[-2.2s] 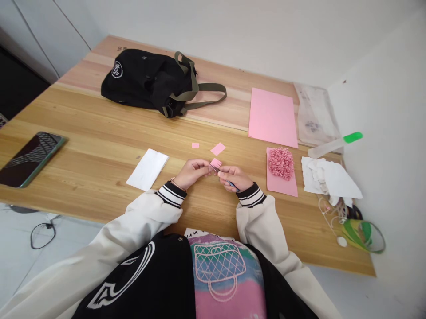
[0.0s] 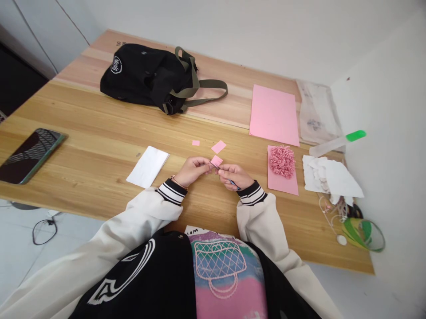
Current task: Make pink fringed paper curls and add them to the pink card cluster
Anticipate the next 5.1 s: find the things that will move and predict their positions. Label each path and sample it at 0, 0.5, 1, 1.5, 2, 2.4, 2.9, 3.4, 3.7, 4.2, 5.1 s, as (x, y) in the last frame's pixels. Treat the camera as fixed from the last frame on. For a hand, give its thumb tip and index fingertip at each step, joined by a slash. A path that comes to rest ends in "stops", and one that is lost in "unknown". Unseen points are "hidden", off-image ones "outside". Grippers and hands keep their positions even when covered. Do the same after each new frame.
blue-handled thread snips: (226, 177) (226, 177) (227, 177) (227, 177) (227, 176) (227, 177) (226, 177) (228, 177) (229, 174) (228, 169) (222, 165)
right hand: (218, 172)/(216, 173) (218, 171)/(215, 173) (218, 171)/(217, 174) (219, 172)/(217, 175) (219, 171)/(218, 174) (219, 171)/(218, 174) (219, 172)/(218, 175) (218, 172)/(216, 175) (225, 165)/(218, 170) (218, 163)/(220, 161) (213, 172)/(215, 170)

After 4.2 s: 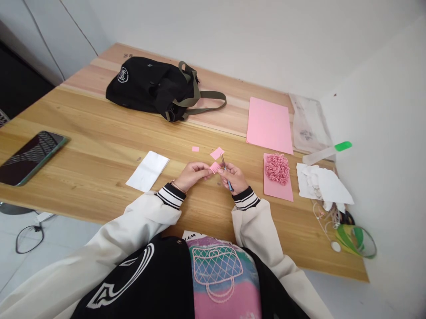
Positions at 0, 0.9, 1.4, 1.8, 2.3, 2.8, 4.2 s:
small pink paper piece: (215, 167) (212, 173) (212, 173) (212, 173) (212, 173) (213, 172) (217, 176)
blue-handled thread snips: (226, 175) (221, 171) (246, 164) (251, 165) (250, 166) (251, 171) (251, 171)
right hand: (217, 169)/(219, 166) (212, 177)/(213, 175) (242, 170)/(246, 159) (248, 170)/(252, 162) (249, 169)/(253, 164) (224, 169)/(222, 169) (220, 173)/(220, 173)

